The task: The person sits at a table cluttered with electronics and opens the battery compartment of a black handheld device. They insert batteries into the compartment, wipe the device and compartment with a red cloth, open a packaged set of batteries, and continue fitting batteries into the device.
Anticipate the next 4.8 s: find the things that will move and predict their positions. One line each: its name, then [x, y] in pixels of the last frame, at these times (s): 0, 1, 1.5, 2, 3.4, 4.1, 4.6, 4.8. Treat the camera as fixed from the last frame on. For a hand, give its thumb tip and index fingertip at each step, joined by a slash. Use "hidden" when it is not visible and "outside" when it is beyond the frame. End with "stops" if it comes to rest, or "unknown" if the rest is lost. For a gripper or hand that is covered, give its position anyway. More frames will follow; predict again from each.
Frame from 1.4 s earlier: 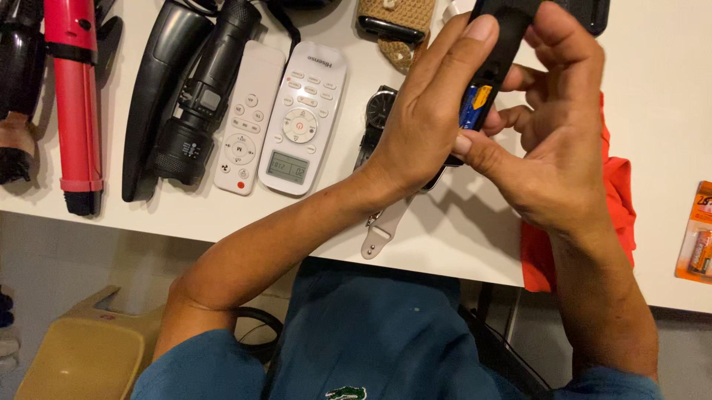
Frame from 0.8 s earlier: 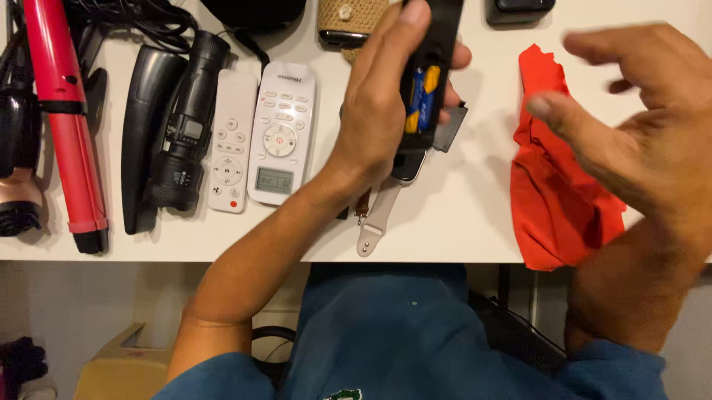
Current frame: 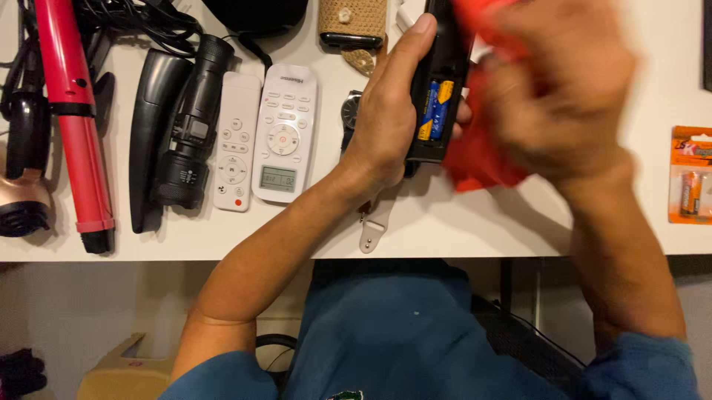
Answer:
black remote control: [443, 76] [421, 62] [443, 103] [471, 97] [414, 64] [429, 71] stops
red cloth: [481, 117] [521, 104] [460, 77] [502, 108] [513, 164] stops
black battery cover: [443, 126] [443, 126] [443, 126] [443, 126] [443, 126] [469, 91] [491, 61] [496, 60]
left hand: [415, 29]/[455, 60] [383, 18]/[443, 55] [434, 84]/[455, 67] [460, 63]/[491, 92] [376, 10]/[431, 41] [401, 17]/[445, 50] [409, 16]/[453, 30] [412, 19]/[456, 30]
right hand: [489, 85]/[496, 46] [602, 46]/[576, 45] [448, 78]/outside [534, 14]/[518, 37] [487, 90]/[516, 50] [439, 138]/[458, 97] [520, 42]/[513, 26] [542, 35]/[531, 30]

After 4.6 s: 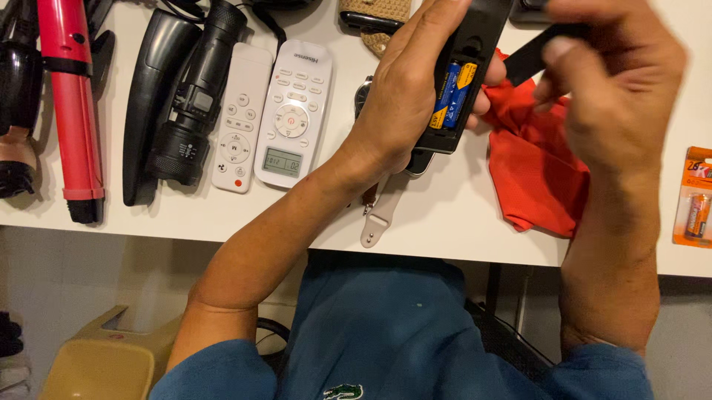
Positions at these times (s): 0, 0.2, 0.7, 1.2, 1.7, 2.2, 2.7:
black remote control: [465, 62] [468, 61] [473, 65] [481, 77] [477, 79] [469, 75] [460, 64]
black battery cover: [541, 51] [545, 51] [537, 72] [504, 115] [485, 106] [471, 102] [452, 104]
left hand: outside/[491, 17] outside/[494, 17] [465, 0]/[501, 24] [487, 46]/[499, 25] [476, 62]/[488, 22] [465, 53]/[487, 34] [453, 30]/[474, 9]
right hand: [560, 37]/[555, 18] [585, 31]/[574, 25] [564, 88]/[572, 78] [533, 105]/[532, 99] [481, 124]/[501, 71] [471, 122]/[493, 72] [453, 112]/[467, 72]

